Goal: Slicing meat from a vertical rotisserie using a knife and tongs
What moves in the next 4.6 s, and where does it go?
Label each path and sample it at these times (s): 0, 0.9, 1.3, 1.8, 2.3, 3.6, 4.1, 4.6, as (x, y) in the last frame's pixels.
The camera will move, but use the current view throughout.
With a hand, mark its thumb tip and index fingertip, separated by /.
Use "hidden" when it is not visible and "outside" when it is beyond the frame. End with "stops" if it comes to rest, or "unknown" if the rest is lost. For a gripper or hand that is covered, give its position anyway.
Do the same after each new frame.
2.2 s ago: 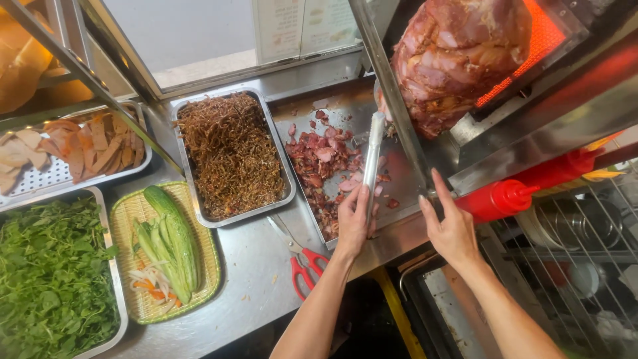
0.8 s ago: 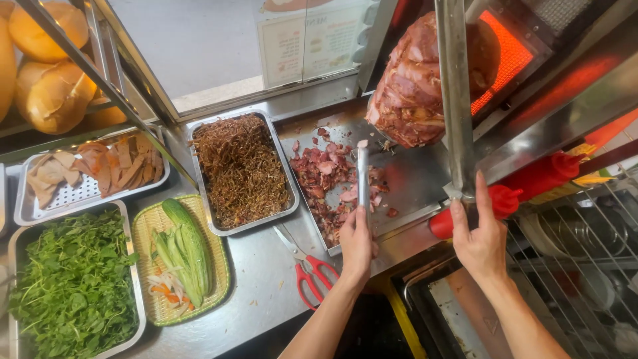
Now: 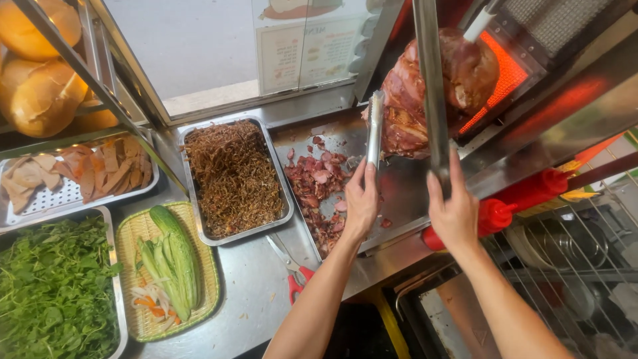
long carving knife: (432, 85) (403, 77) (383, 92) (402, 165) (421, 194) (410, 185) (400, 210) (386, 205)
metal tongs: (374, 140) (374, 143) (368, 145) (357, 159) (366, 180) (350, 165) (348, 171) (342, 168)
left hand: (373, 168)/(372, 158) (369, 171)/(369, 159) (363, 174)/(362, 163) (354, 183)/(360, 173) (362, 207)/(362, 193) (341, 184)/(343, 176) (337, 192)/(341, 185) (330, 191)/(334, 181)
right hand: (425, 180)/(446, 149) (402, 167)/(422, 134) (398, 182)/(412, 149) (433, 264)/(445, 229) (471, 310)/(479, 266) (451, 284)/(457, 242) (424, 308)/(436, 273) (407, 299)/(418, 265)

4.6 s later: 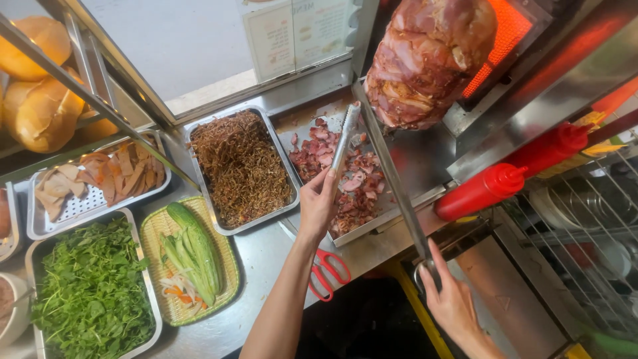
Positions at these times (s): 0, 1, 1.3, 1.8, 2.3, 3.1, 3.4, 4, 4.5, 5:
long carving knife: (393, 179) (444, 76) (413, 24) (424, 75) (414, 89) (402, 123) (409, 146) (440, 181) (455, 201) (443, 180)
metal tongs: (342, 147) (369, 112) (372, 106) (377, 111) (375, 120) (368, 147) (366, 150) (363, 149) (367, 154) (346, 157)
left hand: (331, 171)/(336, 161) (370, 144)/(369, 133) (369, 140)/(369, 130) (372, 143)/(370, 132) (367, 151)/(368, 140) (367, 171)/(365, 158) (360, 177)/(367, 169) (357, 176)/(366, 171) (364, 178)/(372, 179) (346, 182)/(354, 179)
right hand: (420, 270)/(429, 237) (452, 196)/(470, 163) (426, 144)/(444, 107) (437, 188)/(455, 156) (426, 197)/(442, 162) (426, 217)/(440, 184) (443, 242)/(454, 203) (497, 288)/(501, 237) (546, 342)/(541, 268) (512, 298)/(519, 250)

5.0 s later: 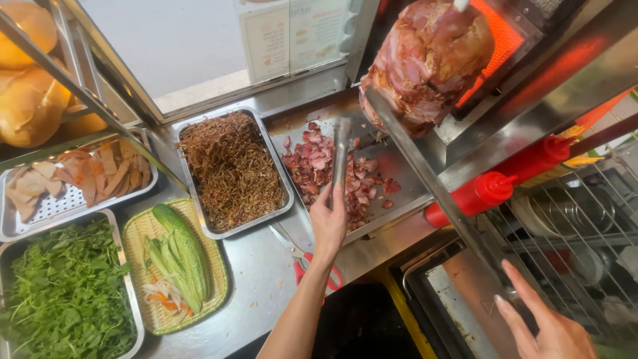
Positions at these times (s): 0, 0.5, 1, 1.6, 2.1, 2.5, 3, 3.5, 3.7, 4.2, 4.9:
long carving knife: (435, 187) (448, 94) (427, 83) (410, 64) (406, 71) (395, 79) (405, 145) (420, 164) (431, 175) (448, 225) (454, 122)
metal tongs: (340, 163) (366, 122) (381, 101) (381, 111) (377, 117) (366, 129) (353, 147) (363, 156) (367, 157) (352, 159) (376, 136)
left hand: (340, 187)/(347, 184) (365, 156)/(358, 142) (373, 139)/(372, 127) (377, 147)/(377, 134) (372, 156)/(371, 143) (365, 166)/(364, 154) (352, 176)/(355, 164) (358, 186)/(367, 179) (362, 186)/(370, 177) (349, 188)/(347, 175) (368, 172)/(370, 153)
right hand: (501, 304)/(507, 257) (462, 216)/(483, 177) (434, 198)/(452, 162) (421, 151)/(437, 117) (416, 159)/(432, 126) (409, 171)/(423, 139) (429, 239)/(442, 205) (477, 275)/(483, 227) (488, 285)/(495, 236) (529, 351)/(527, 295) (485, 261)/(503, 220)

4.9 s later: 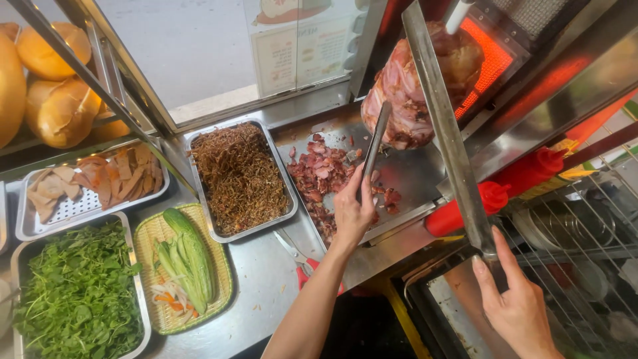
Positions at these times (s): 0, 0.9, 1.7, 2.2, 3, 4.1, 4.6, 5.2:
long carving knife: (447, 135) (426, 99) (396, 104) (398, 116) (385, 119) (364, 179) (392, 171) (361, 182)
metal tongs: (374, 147) (368, 134) (371, 131) (369, 152) (367, 160) (317, 205) (313, 232) (302, 246)
left hand: (366, 181)/(368, 163) (364, 164)/(357, 151) (365, 164)/(366, 153) (366, 181)/(364, 170) (362, 186)/(359, 175) (318, 225)/(307, 214) (316, 254)/(307, 246) (304, 270)/(293, 262)
right hand: (477, 267)/(495, 228) (447, 215)/(465, 182) (412, 174)/(421, 139) (423, 213)/(435, 182) (416, 213)/(427, 182) (401, 268)/(405, 245) (418, 238)/(415, 216) (398, 253)/(391, 230)

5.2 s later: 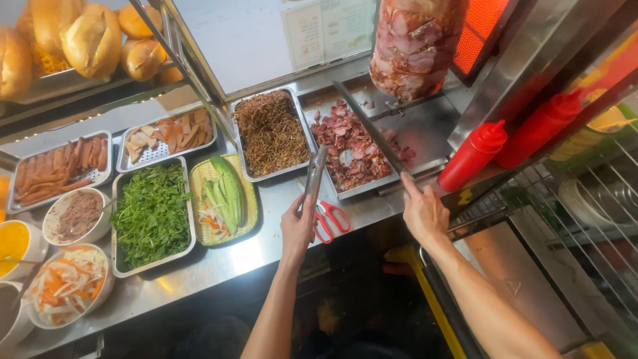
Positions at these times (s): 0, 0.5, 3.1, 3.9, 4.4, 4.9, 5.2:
long carving knife: (371, 130) (359, 169) hidden hidden hidden hidden hidden
metal tongs: (313, 179) (316, 174) (337, 175) stops
meat stack on rotisserie spit: (416, 42) (416, 42) (416, 42) (416, 42) (416, 42) (404, 44) (399, 45)
left hand: (310, 194)/(307, 195) (314, 185)/(313, 185) (406, 311)/(410, 340) outside (400, 196)/(404, 199) (401, 121)/(401, 129) (406, 119)/(405, 127)
right hand: (405, 197)/(400, 176) (393, 259)/(386, 225) outside (345, 175)/(347, 162) (400, 137)/(396, 139) (398, 122)/(388, 131) (396, 121)/(386, 135)

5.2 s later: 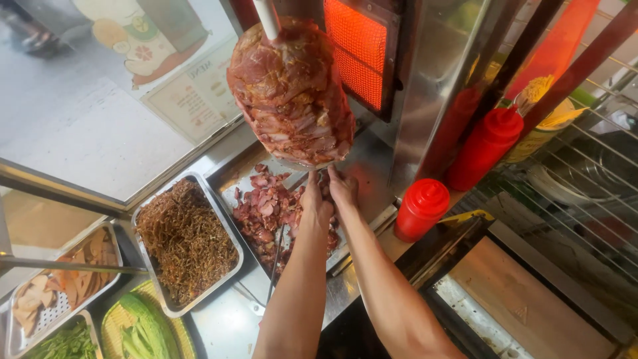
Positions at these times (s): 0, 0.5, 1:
right hand: (328, 164)/(324, 181) (327, 164)/(328, 169) (329, 160)/(331, 166)

